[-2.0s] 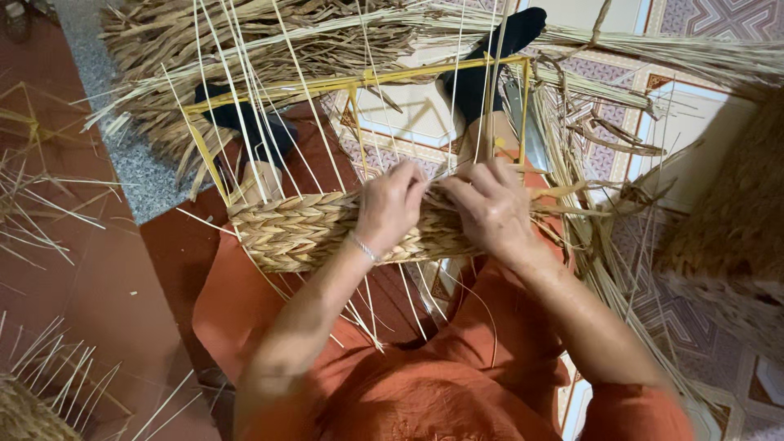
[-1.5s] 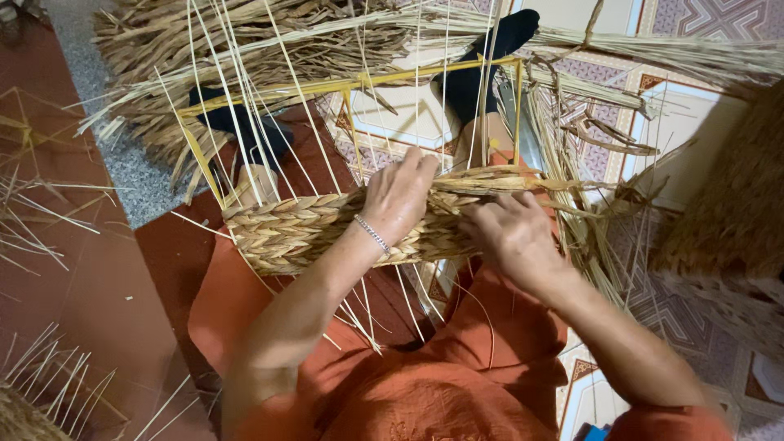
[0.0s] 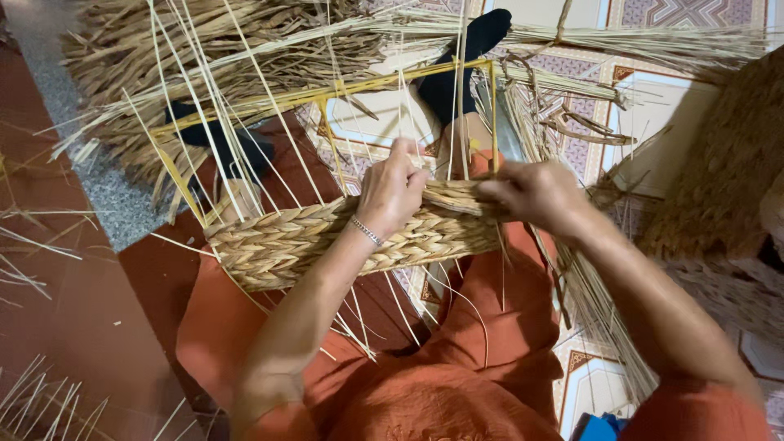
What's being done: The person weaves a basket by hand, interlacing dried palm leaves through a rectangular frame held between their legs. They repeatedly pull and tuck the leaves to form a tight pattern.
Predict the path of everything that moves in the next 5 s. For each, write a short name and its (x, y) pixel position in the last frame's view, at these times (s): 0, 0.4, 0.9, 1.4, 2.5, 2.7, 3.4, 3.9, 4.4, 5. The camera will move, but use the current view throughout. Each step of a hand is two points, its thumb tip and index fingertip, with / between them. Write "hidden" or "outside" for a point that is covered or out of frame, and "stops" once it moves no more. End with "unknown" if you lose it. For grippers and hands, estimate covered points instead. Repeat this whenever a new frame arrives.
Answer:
long dried leaf weaving strands: (463, 196) (473, 181) (472, 191) (573, 138) (500, 175) (460, 187) (440, 178) (462, 193) (489, 191) (482, 179)
left hand: (421, 169)/(413, 150) (421, 172)/(430, 158) (430, 183)/(449, 168) (440, 200)/(450, 166) (441, 180)/(439, 172) (432, 181)/(428, 164) (439, 199)/(434, 197) (438, 165)/(430, 148) (443, 171)/(439, 158) (468, 201)/(452, 188)
right hand: (483, 193)/(485, 189) (476, 211)/(477, 193) (477, 222)/(477, 209) (480, 158)/(466, 147) (488, 169)/(484, 157) (465, 176)/(477, 164) (445, 176)/(456, 169) (472, 187)/(484, 176) (499, 223)/(500, 190) (501, 155)/(499, 148)

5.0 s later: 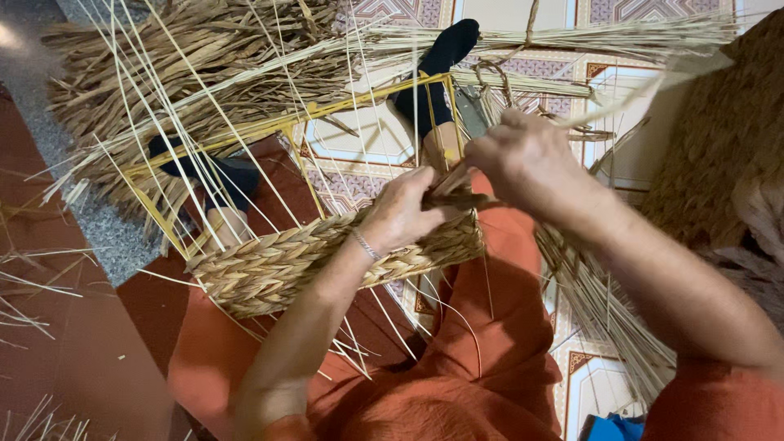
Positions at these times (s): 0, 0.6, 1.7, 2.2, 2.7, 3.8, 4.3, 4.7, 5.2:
long dried leaf weaving strands: (461, 186) (472, 210) (491, 193) (437, 111) (428, 99) (509, 140) (396, 201) (434, 183) (446, 186)
left hand: (450, 209)/(433, 197) (431, 194)/(429, 195) (432, 191)/(447, 174) (439, 168)/(425, 148) (441, 172)/(442, 168) (447, 183)/(447, 157) (419, 175)/(443, 174) (421, 178)/(444, 174) (429, 246)/(443, 213)
right hand: (476, 161)/(473, 155) (458, 170)/(478, 163) (525, 216)/(521, 205) (475, 104)/(482, 101) (454, 131)/(437, 126) (563, 84)/(538, 120) (481, 200)/(487, 204) (470, 175)/(469, 164) (477, 156)/(467, 161)

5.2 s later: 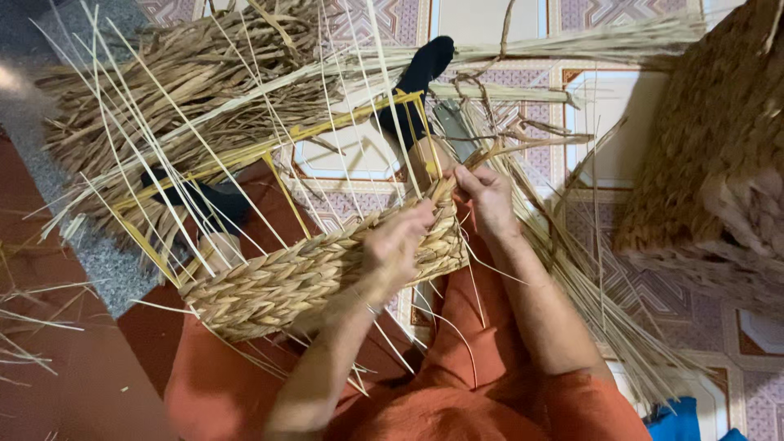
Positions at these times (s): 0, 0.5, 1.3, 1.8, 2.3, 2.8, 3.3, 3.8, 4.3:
partly woven basket on yellow rectangular frame: (314, 247) (313, 246) (313, 245) (317, 249) (358, 227) (392, 178) (387, 168) (381, 176) (333, 248)
long dried leaf weaving strands: (429, 200) (427, 291) (418, 276) (427, 276) (472, 258) (514, 215) (507, 201) (497, 205) (457, 280)
single golden dried leaf strip: hidden hidden hidden hidden hidden (241, 370) (235, 365) (176, 362) (256, 294)
left hand: (413, 260)/(425, 228) (422, 229)/(444, 204) (424, 177)/(399, 147) (361, 207)/(358, 197) (160, 287)/(138, 277) (199, 364)/(187, 364) (226, 355)/(212, 364) (185, 347)/(179, 347) (380, 259)/(376, 254)
right hand: (459, 168)/(450, 174) (437, 166)/(436, 162) (437, 175)/(432, 172) (438, 179)/(446, 161) (471, 154)/(479, 145) (492, 127)/(496, 120) (488, 111)/(489, 111) (488, 112)/(493, 119) (474, 159)/(477, 157)

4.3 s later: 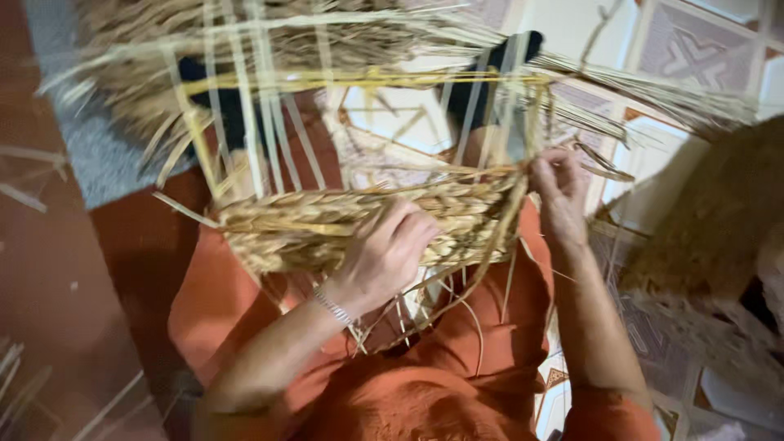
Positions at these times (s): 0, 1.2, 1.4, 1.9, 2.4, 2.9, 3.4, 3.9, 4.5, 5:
long dried leaf weaving strands: (478, 272) (444, 182) (441, 187) (424, 135) (412, 180) (450, 229) (439, 206) (401, 167) (400, 157) (429, 218)
single golden dried leaf strip: (306, 228) (457, 267) (403, 178) (415, 159) (395, 193) (428, 195) (405, 200) (400, 192) (380, 192) (386, 192)
left hand: (435, 231)/(434, 225) (479, 228)/(480, 217) (435, 172)/(446, 174) (457, 172)/(458, 158) (439, 199)/(474, 205) (416, 184)/(426, 182) (413, 221)/(416, 214) (445, 213)/(464, 187) (411, 194)/(437, 206) (414, 195)/(395, 142)
right hand: (535, 164)/(538, 163) (498, 172)/(493, 155) (503, 183)/(492, 168) (499, 180)/(500, 175) (486, 171)/(489, 167) (484, 172)/(481, 172) (476, 190)/(470, 171) (477, 179)/(482, 173) (468, 175)/(467, 167) (467, 183)/(472, 182)

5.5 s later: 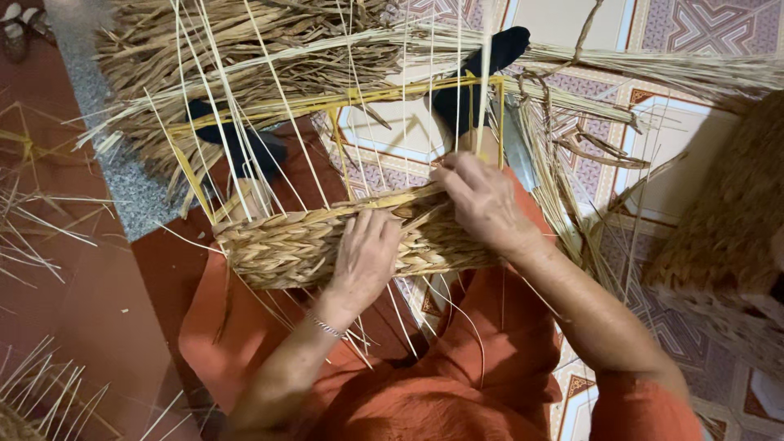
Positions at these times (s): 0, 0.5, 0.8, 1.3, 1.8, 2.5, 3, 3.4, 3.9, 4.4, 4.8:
long dried leaf weaving strands: (410, 214) (353, 172) (351, 157) (343, 182) (345, 192) (380, 209) (386, 155) (343, 188) (402, 235) (384, 215) (372, 202)
single golden dried leaf strip: (368, 206) (384, 179) (388, 166) (349, 188) (413, 223) (383, 177) (369, 174) (326, 206) (381, 203) (352, 206) (356, 180)
left hand: (407, 235)/(400, 223) (418, 201)/(406, 187) (430, 174)/(425, 143) (382, 210)/(418, 215) (414, 244)/(397, 215) (356, 165)/(354, 159) (412, 161)/(411, 154) (376, 217)/(403, 221) (377, 206)/(370, 206) (374, 235)/(375, 224) (360, 209)/(360, 208)
right hand: (456, 175)/(440, 166) (447, 185)/(449, 175) (449, 182)/(452, 176) (434, 179)/(432, 173) (430, 180)/(433, 171) (424, 191)/(421, 183) (433, 183)/(436, 180) (417, 182)/(415, 169) (415, 184)/(417, 180) (412, 182)/(400, 178) (406, 190)/(405, 181)

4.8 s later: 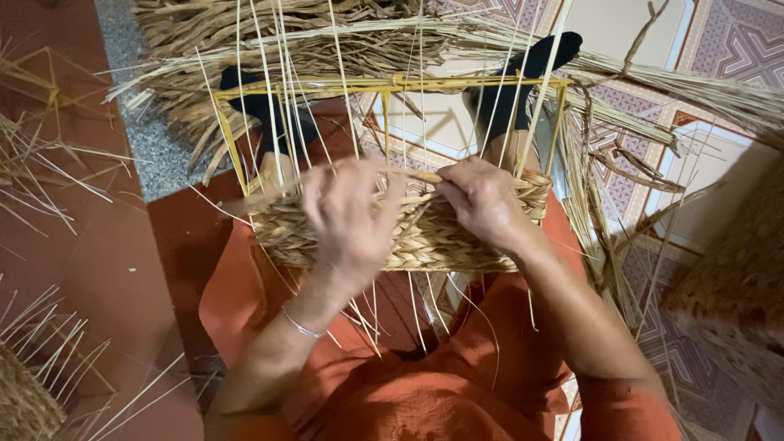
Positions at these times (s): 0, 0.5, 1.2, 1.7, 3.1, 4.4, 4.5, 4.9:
partly woven basket on yellow rectangular frame: (397, 205) (397, 205) (396, 203) (397, 202) (394, 197) (398, 166) (388, 165) (398, 165)
long dried leaf weaving strands: (404, 196) (372, 147) (397, 237) (410, 213) (385, 215) (418, 192) (409, 193) (421, 188)
single golden dried leaf strip: (392, 172) (385, 159) (390, 213) (360, 191) (358, 181) hidden hidden hidden
small bunch of dried leaf scraps: hidden hidden hidden hidden hidden (266, 328) (262, 325) (223, 308)
left hand: (393, 202)/(392, 201) (412, 157)/(423, 163) (374, 200)/(370, 202) (396, 225)/(398, 214) (369, 202)/(340, 144) (282, 278)/(253, 259) (269, 290)/(254, 272) (219, 302)/(220, 298)
right hand: (441, 188)/(441, 179) (446, 182)/(447, 180) (428, 180)/(434, 182) (415, 182)/(410, 175) (420, 189)/(414, 180) (449, 143)/(451, 141) (440, 144)/(440, 141) (453, 143)/(454, 143)

